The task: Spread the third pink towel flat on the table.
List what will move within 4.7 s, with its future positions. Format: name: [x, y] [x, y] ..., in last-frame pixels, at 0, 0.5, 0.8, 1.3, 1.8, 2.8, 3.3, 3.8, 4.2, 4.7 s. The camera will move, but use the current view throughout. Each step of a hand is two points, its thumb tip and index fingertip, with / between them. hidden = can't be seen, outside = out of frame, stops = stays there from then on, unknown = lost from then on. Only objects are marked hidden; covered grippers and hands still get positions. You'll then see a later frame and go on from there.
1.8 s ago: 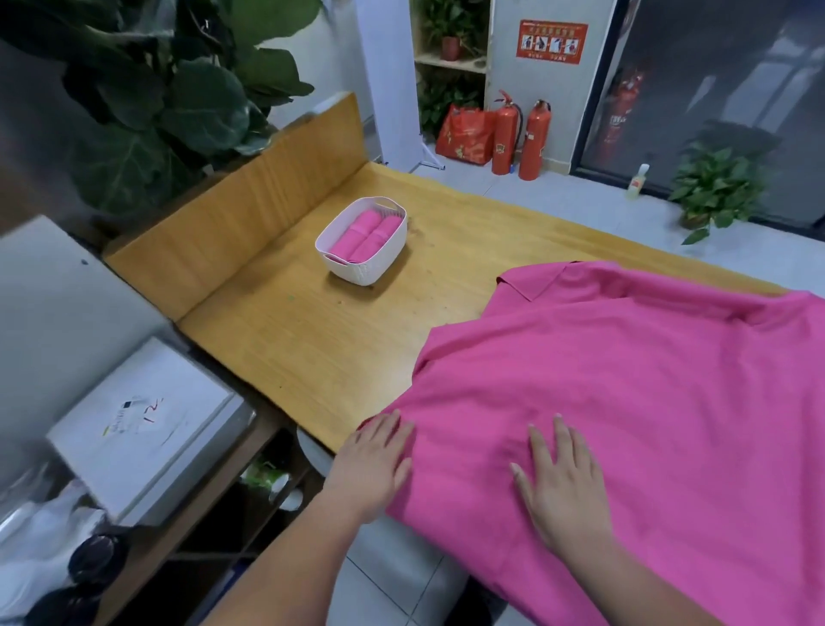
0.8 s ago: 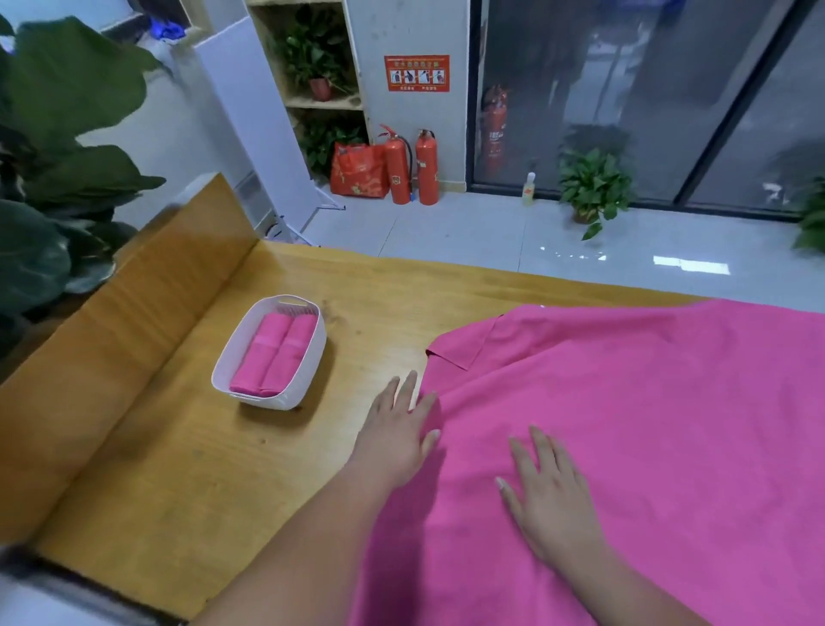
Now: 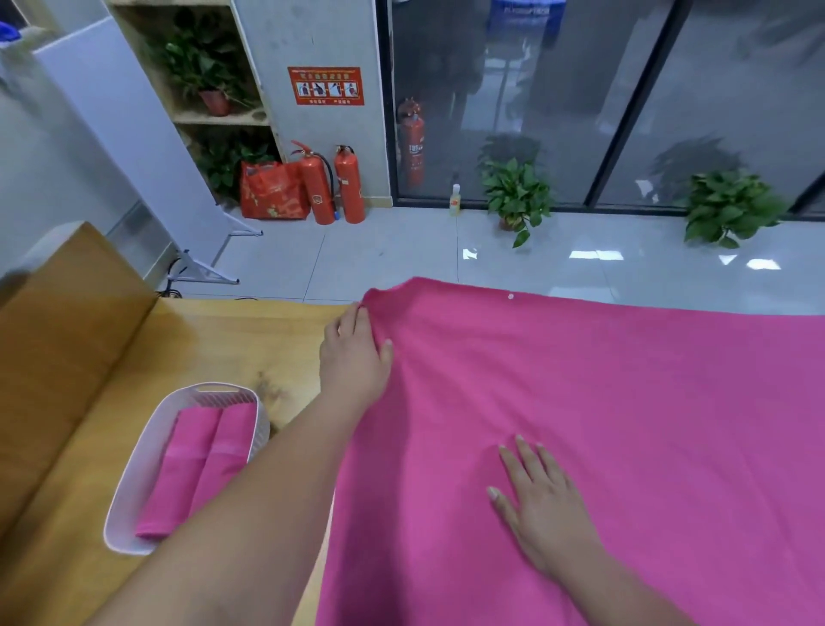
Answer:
large pink towel: [619, 445] [613, 451] [575, 439] [553, 437] [578, 455] [639, 508] [673, 509] [611, 483] stops
left hand: [386, 343]/[358, 310] [399, 395]/[376, 365] [401, 376]/[379, 339] [382, 365]/[359, 340] [329, 498]/[317, 456] outside outside outside outside outside
right hand: [499, 486]/[506, 440] [534, 428]/[548, 399] [536, 385]/[557, 358] [527, 370]/[542, 347] [480, 578]/[498, 525] outside outside outside outside outside

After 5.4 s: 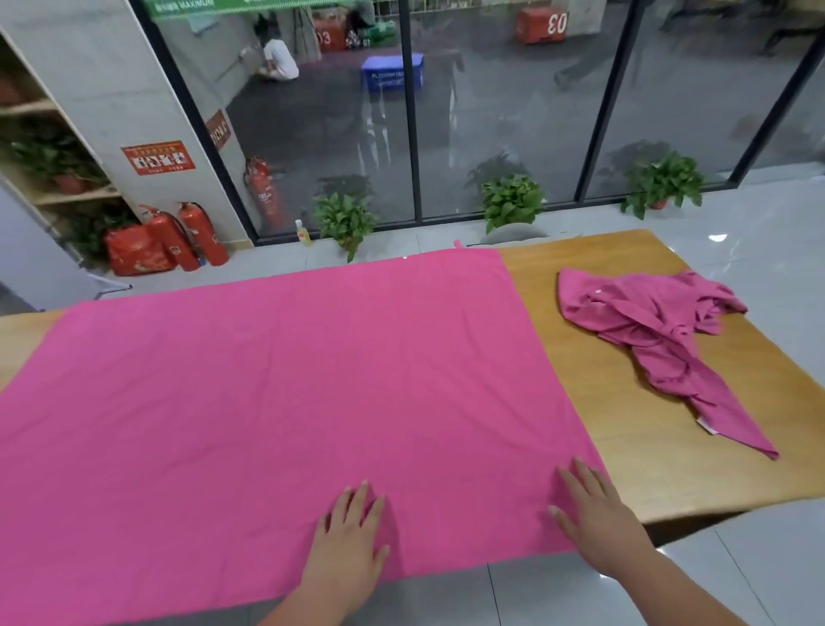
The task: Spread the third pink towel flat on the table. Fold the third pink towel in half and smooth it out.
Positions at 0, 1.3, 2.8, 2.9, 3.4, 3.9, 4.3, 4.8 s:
large pink towel: [297, 413] [297, 413] [297, 413] [297, 413] [297, 413] [299, 439] [303, 429] [296, 416]
left hand: [386, 537]/[380, 487] outside/[22, 586] outside outside outside outside outside/[6, 374] outside
right hand: [550, 496]/[565, 463] [165, 580]/[194, 524] outside outside outside outside outside outside

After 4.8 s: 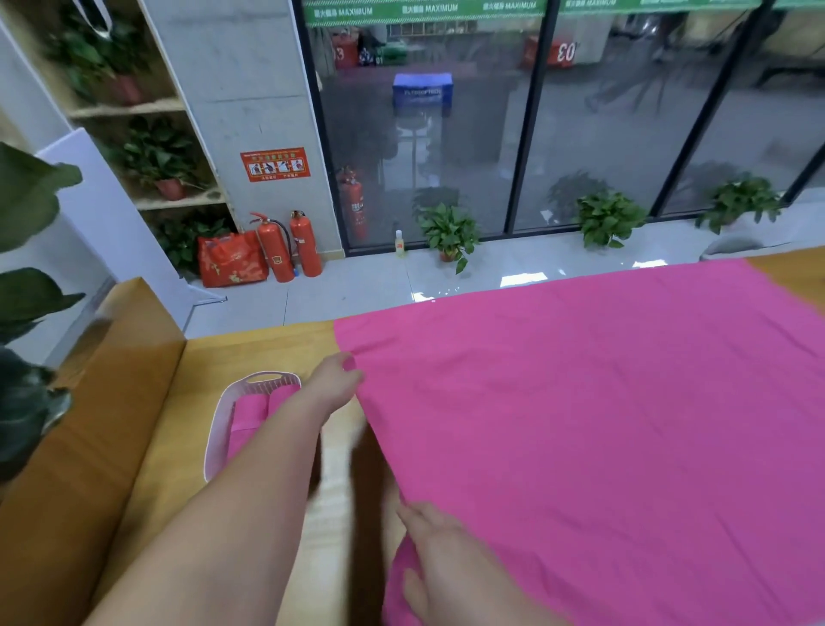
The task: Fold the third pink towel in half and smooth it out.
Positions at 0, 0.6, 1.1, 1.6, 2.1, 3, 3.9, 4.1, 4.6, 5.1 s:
large pink towel: [606, 426] outside outside outside outside outside outside outside outside outside
left hand: [358, 379]/[360, 364] [529, 298]/[490, 275] [690, 267]/[684, 260] [820, 244]/[811, 233] outside/[815, 220] outside outside outside outside outside
right hand: [413, 568]/[395, 492] [669, 454]/[669, 391] outside outside outside outside outside outside outside outside

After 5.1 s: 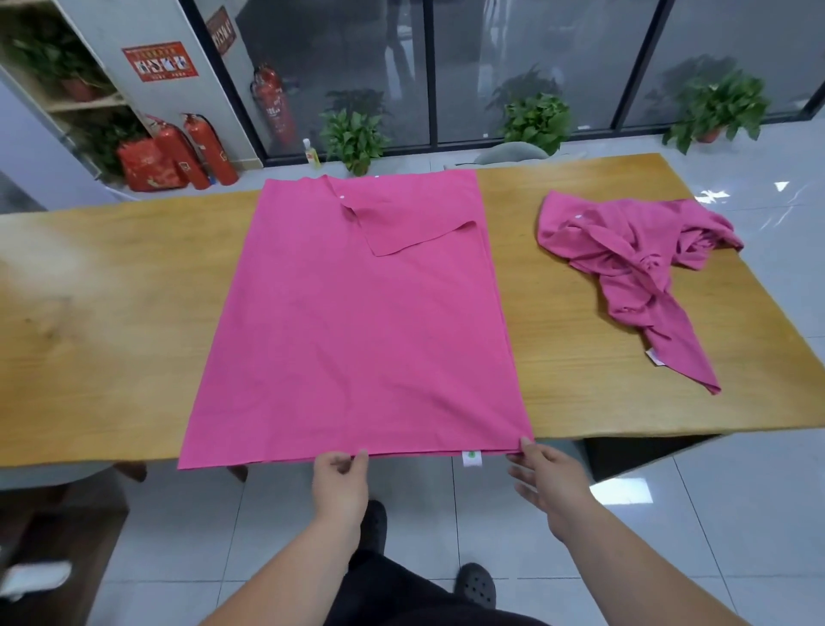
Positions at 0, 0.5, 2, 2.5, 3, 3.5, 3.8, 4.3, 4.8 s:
large pink towel: [363, 310] [363, 308] [351, 316] [341, 317] [341, 316] [339, 315] [347, 318] [346, 321] [340, 323]
left hand: [360, 454]/[352, 463] [337, 457]/[328, 456] [241, 473]/[237, 457] [172, 449]/[167, 441] [177, 461]/[164, 456] [160, 425]/[141, 425] [177, 452]/[168, 453] [171, 465]/[155, 465] [162, 453]/[170, 431]
right hand: [523, 440]/[517, 449] [518, 448]/[524, 448] [436, 459]/[431, 443] [391, 448]/[388, 435] [394, 454]/[391, 440] [403, 447]/[397, 433] [405, 457]/[397, 441] [409, 458]/[401, 442] [402, 459]/[399, 441]

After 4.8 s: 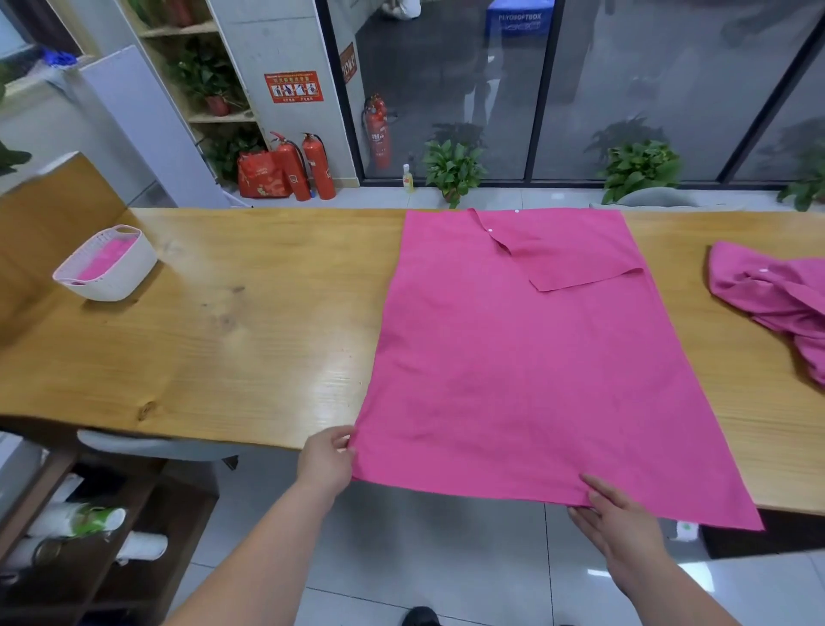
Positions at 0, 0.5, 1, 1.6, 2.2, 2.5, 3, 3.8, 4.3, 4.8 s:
large pink towel: [535, 348] [536, 349] [553, 352] [532, 354] [514, 368] [506, 380] [495, 364] [505, 391] [513, 416] [511, 407]
left hand: [351, 451]/[358, 430] [355, 461]/[361, 447] [371, 402]/[379, 379] [344, 462]/[355, 445] [329, 502]/[340, 471] [317, 525]/[330, 500] [376, 474]/[382, 428] [427, 434]/[411, 415] [469, 458]/[451, 421] [486, 414]/[472, 380]
right hand: [592, 499]/[583, 480] [591, 499]/[580, 480] [603, 484]/[598, 464] [588, 496]/[581, 474] [576, 523]/[571, 495] [577, 556]/[575, 525] [589, 511]/[601, 477] [602, 456]/[607, 452] [616, 487]/[613, 463] [599, 424]/[592, 403]

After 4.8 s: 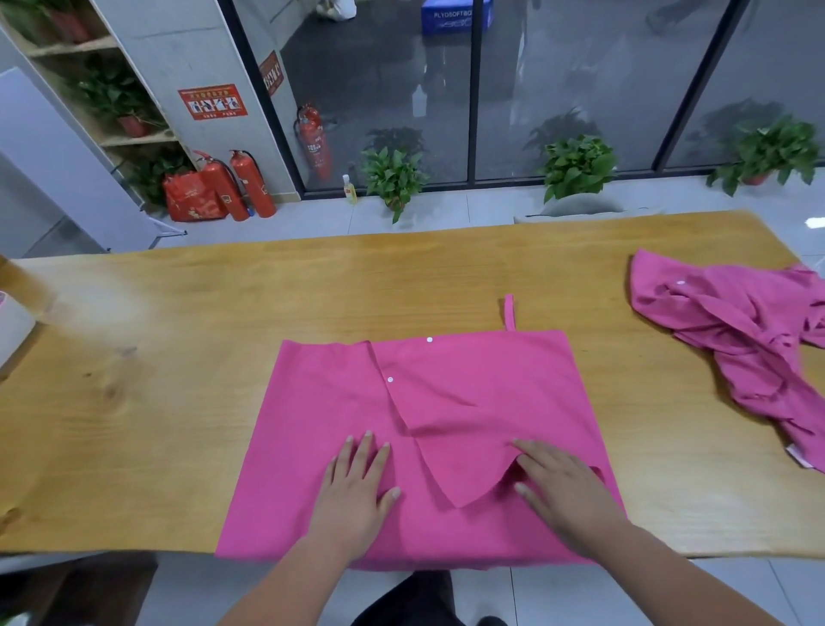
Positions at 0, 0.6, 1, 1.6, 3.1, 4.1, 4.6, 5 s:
large pink towel: [425, 471] [426, 448] [433, 436] [440, 425] [454, 428] [459, 427] [458, 440] [452, 435]
left hand: [397, 484]/[384, 441] [398, 406]/[392, 381] [405, 355]/[404, 340] [424, 343]/[414, 336] [395, 325]/[391, 327] [405, 328]/[399, 330] [437, 397]/[434, 381] [440, 397]/[437, 369]
right hand: [517, 485]/[513, 454] [560, 381]/[547, 366] [558, 366]/[548, 353] [565, 347]/[568, 331] [584, 306]/[583, 312] [591, 314]/[591, 317] [581, 355]/[581, 345] [536, 350]/[551, 314]

